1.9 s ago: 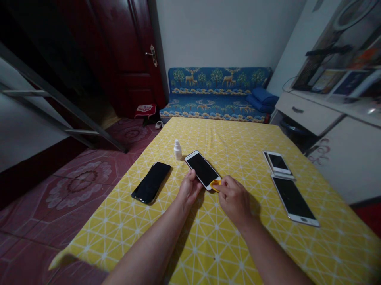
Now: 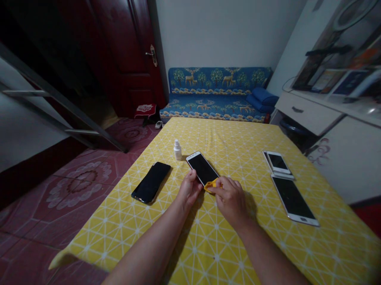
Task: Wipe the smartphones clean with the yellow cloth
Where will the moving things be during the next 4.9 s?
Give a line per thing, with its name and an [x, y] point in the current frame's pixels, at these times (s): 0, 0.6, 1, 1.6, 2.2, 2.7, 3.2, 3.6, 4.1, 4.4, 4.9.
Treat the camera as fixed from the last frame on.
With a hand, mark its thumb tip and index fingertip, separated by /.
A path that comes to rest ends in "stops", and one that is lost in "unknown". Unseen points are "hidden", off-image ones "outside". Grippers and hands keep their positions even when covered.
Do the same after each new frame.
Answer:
white smartphone with brown case: [203, 170] [203, 168] [203, 168] [204, 169] [205, 171] [208, 170] [214, 176] [218, 185] [218, 175] [219, 183] [222, 187]
yellow cloth: [211, 185] [227, 174] [216, 171] [204, 183] [218, 178] [218, 180] [211, 180] [230, 168] [212, 178] [222, 169] [240, 171]
left hand: [199, 169]/[198, 170] [197, 166]/[198, 163] [197, 167]/[200, 166] [197, 167]/[203, 167] [197, 167]/[205, 168] [201, 169]/[209, 169] [205, 172]/[216, 178] [211, 178]/[226, 183] [210, 183]/[221, 194] [217, 189]/[226, 183] [217, 192]/[229, 186]
right hand: [219, 188]/[209, 190] [230, 179]/[227, 168] [221, 185]/[214, 173] [214, 193]/[202, 186] [221, 184]/[214, 178] [221, 187]/[213, 181] [219, 189]/[207, 184] [232, 175]/[227, 164] [221, 190]/[210, 181] [231, 181]/[218, 173] [242, 173]/[236, 165]

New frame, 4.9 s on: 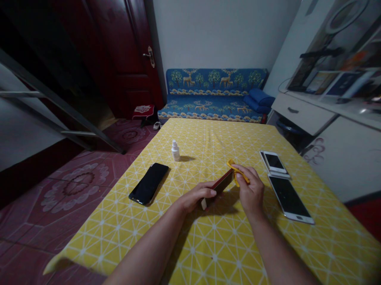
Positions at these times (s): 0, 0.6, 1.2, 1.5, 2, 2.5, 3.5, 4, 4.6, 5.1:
white smartphone with brown case: [219, 187] [212, 180] [212, 180] [209, 175] [212, 178] [215, 181] [220, 193] [216, 187] [209, 177] [214, 168]
yellow cloth: [238, 171] [236, 176] [239, 172] [221, 173] [227, 168] [236, 165] [243, 176] [239, 171] [212, 179] [214, 181]
left hand: [215, 192]/[226, 186] [201, 176]/[219, 173] [201, 176]/[211, 177] [200, 174]/[205, 180] [203, 176]/[208, 185] [204, 180]/[208, 192] [216, 187]/[230, 192] [208, 177]/[227, 181] [202, 174]/[212, 175] [208, 164]/[221, 164]
right hand: [239, 173]/[233, 165] [235, 175]/[232, 168] [238, 170]/[237, 163] [223, 181]/[219, 170] [231, 178]/[226, 166] [235, 175]/[235, 161] [233, 173]/[232, 172] [241, 168]/[236, 167] [213, 182]/[207, 175] [217, 184]/[210, 181]

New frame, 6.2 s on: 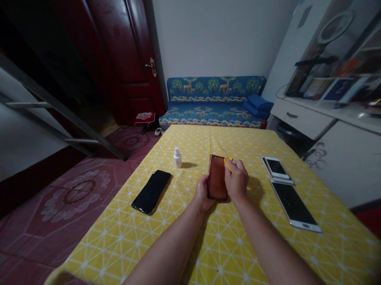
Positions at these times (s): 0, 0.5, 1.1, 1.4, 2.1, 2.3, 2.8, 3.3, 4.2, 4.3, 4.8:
yellow cloth: [228, 163] [215, 166] [210, 193] [213, 184] [228, 164] [237, 156] [225, 166] [219, 186] [214, 190] [216, 190] [217, 189]
left hand: [211, 174]/[219, 174] [212, 175]/[220, 177] [202, 170]/[227, 175] unknown
right hand: [228, 164]/[224, 160] [218, 173]/[211, 166] [218, 199]/[206, 197] [219, 186]/[208, 184] [233, 162]/[228, 160] [239, 158]/[234, 154] [233, 174]/[223, 167] [228, 194]/[214, 187] [223, 196]/[210, 195] [226, 195]/[212, 193] [223, 195]/[209, 192]

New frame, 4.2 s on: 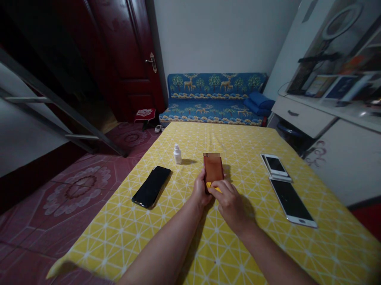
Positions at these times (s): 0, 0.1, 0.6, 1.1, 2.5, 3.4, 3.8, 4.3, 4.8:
yellow cloth: [213, 186] [214, 186] [216, 185] [224, 178] [233, 176] [230, 177] [229, 179] [228, 181] [228, 182]
left hand: [205, 169]/[221, 170] [205, 168]/[220, 169] [205, 168]/[219, 170] [204, 169]/[217, 166] [204, 166]/[220, 164] [204, 167]/[213, 163] [204, 167]/[214, 163] [208, 168]/[215, 165] [210, 168]/[211, 167]
right hand: [222, 192]/[209, 191] [225, 191]/[211, 189] [222, 191]/[208, 188] [233, 187]/[223, 179] [238, 183]/[229, 176] [232, 183]/[226, 177] [230, 185]/[226, 177] stops

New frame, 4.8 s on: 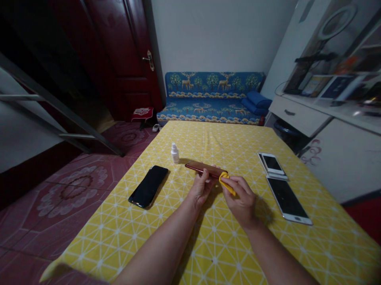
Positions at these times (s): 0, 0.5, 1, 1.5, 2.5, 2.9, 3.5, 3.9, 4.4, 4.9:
white smartphone with brown case: [206, 170] [207, 170] [207, 169] [207, 170] [207, 169] [211, 172] [213, 172] [217, 175] [216, 174] [220, 179]
yellow cloth: [225, 181] [231, 179] [229, 176] [229, 177] [226, 184] [238, 182] [231, 189] [237, 183] [231, 188] [234, 181]
left hand: [207, 168]/[209, 166] [204, 166]/[211, 163] [201, 166]/[211, 163] [202, 166]/[210, 162] [208, 170]/[212, 166] [214, 175]/[217, 165] [221, 181]/[222, 171] [225, 188]/[226, 174] [226, 187]/[227, 174] [226, 186]/[229, 180]
right hand: [226, 186]/[221, 179] [232, 182]/[228, 175] [231, 182]/[225, 175] [230, 183]/[225, 175] [228, 189]/[222, 182] [237, 182]/[231, 179] [231, 189]/[225, 188] [235, 181]/[230, 180] [231, 189]/[224, 188] [234, 180]/[228, 177]

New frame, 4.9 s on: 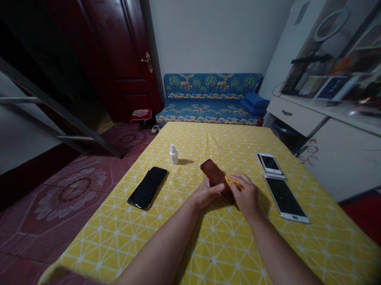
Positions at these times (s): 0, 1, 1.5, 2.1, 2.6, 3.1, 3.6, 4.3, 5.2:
white smartphone with brown case: [218, 180] [218, 181] [217, 179] [218, 180] [221, 185] [221, 182] [223, 189] [225, 194] [214, 179]
yellow cloth: [232, 181] [230, 183] [223, 184] [221, 183] [228, 180] [218, 182] [226, 175] [225, 172] [225, 177]
left hand: [224, 186]/[227, 180] [215, 186]/[224, 171] [215, 186]/[225, 177] [217, 187]/[223, 183] [219, 189]/[225, 183] [207, 169]/[229, 178] [226, 195]/[227, 185] [228, 199]/[229, 191] [216, 180]/[217, 172]
right hand: [232, 180]/[226, 177] [231, 184]/[224, 181] [227, 187]/[219, 184] [224, 186]/[216, 182] [232, 179]/[225, 173] [222, 187]/[213, 182] [232, 177]/[223, 171] [230, 174]/[218, 167] [232, 180]/[222, 175]

